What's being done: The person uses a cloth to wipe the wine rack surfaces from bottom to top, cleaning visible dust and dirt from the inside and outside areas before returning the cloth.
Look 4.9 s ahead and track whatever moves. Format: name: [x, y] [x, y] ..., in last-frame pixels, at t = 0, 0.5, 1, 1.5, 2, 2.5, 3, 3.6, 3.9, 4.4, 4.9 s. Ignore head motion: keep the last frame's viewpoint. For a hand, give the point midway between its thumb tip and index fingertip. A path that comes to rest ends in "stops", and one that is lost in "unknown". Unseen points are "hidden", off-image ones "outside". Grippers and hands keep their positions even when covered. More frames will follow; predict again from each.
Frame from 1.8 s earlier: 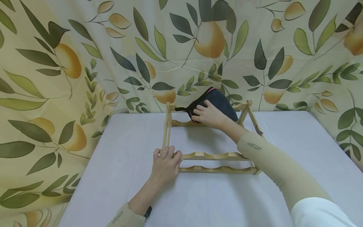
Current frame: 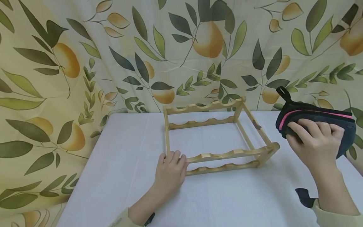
wooden wine rack: [213, 136] [214, 136] [214, 136] [213, 138] [209, 140] [202, 140] [199, 140] [199, 140] [201, 141] stops
dark cloth with pink trim: [316, 128] [319, 136] [323, 143] [322, 144] [321, 144] [319, 145] [318, 145] [318, 146] [321, 147] [318, 147] [314, 147]
left hand: [193, 159] [176, 146] [176, 149] [179, 155] [184, 166] [192, 173] [191, 167] [173, 155] [179, 162] [190, 170] [189, 166]
right hand: [297, 126] [301, 134] [304, 139] [305, 140] [304, 141] [304, 141] [304, 142] [305, 143] [307, 143] [305, 144] [302, 143]

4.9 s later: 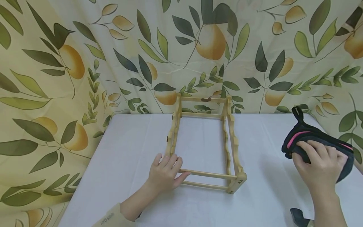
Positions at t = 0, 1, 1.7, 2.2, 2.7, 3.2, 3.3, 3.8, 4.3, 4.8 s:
dark cloth with pink trim: [318, 149] [299, 141] [285, 125] [248, 95] [218, 91] [212, 94] [211, 94] [207, 101] stops
left hand: [191, 167] [196, 176] [202, 174] [200, 175] stops
right hand: [306, 146] [286, 139] [272, 125] [238, 99] [210, 100] [205, 102] stops

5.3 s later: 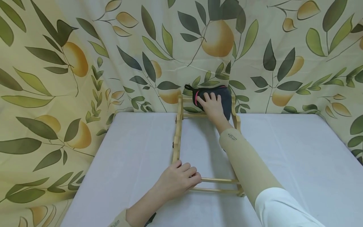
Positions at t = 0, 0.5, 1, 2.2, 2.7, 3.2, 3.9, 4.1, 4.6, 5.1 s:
dark cloth with pink trim: [213, 102] [214, 102] [204, 107] [208, 107] [202, 108] [203, 106] [204, 107] [204, 107] [209, 107] [213, 89]
right hand: [209, 103] [210, 100] [202, 111] [203, 108] [200, 112] [200, 110] [201, 112] [202, 113] [205, 108] [204, 92]

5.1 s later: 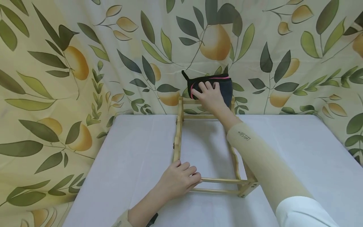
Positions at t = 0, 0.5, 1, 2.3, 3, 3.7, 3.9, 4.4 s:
dark cloth with pink trim: [211, 91] [230, 73] [265, 83] [296, 102] [299, 110] [306, 115] stops
left hand: [205, 178] [205, 177] [206, 177] [216, 181] [201, 185] [210, 186] [215, 187] [225, 185]
right hand: [202, 94] [219, 79] [248, 84] [279, 100] [283, 108] [288, 111] stops

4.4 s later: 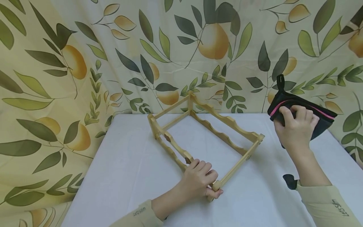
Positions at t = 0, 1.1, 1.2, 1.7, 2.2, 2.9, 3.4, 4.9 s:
wooden wine rack: [205, 143] [205, 142] [205, 142] [205, 142] [204, 139] [206, 136] [208, 132] [209, 127]
dark cloth with pink trim: [301, 115] [306, 120] [308, 121] [306, 123] [308, 127] [307, 129] [311, 132] [266, 145]
left hand: [223, 183] [169, 130] [169, 131] [170, 132] [173, 137] [181, 146] [189, 147] [188, 141]
right hand: [285, 112] [290, 118] [291, 119] [290, 120] [293, 122] [292, 124] [296, 126] [257, 150]

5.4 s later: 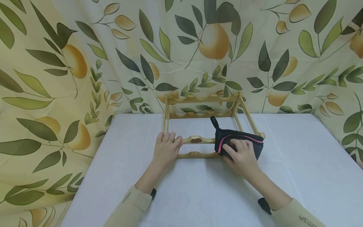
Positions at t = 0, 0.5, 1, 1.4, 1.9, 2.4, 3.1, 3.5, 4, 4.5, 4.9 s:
dark cloth with pink trim: [239, 144] [237, 143] [237, 142] [238, 146] [236, 153] [238, 150] [237, 148] [236, 154] [235, 157] [236, 158] [238, 153]
right hand: [229, 149] [224, 144] [226, 143] [228, 145] [227, 152] [226, 149] [226, 148] [226, 152] [225, 154] [226, 154] [228, 153]

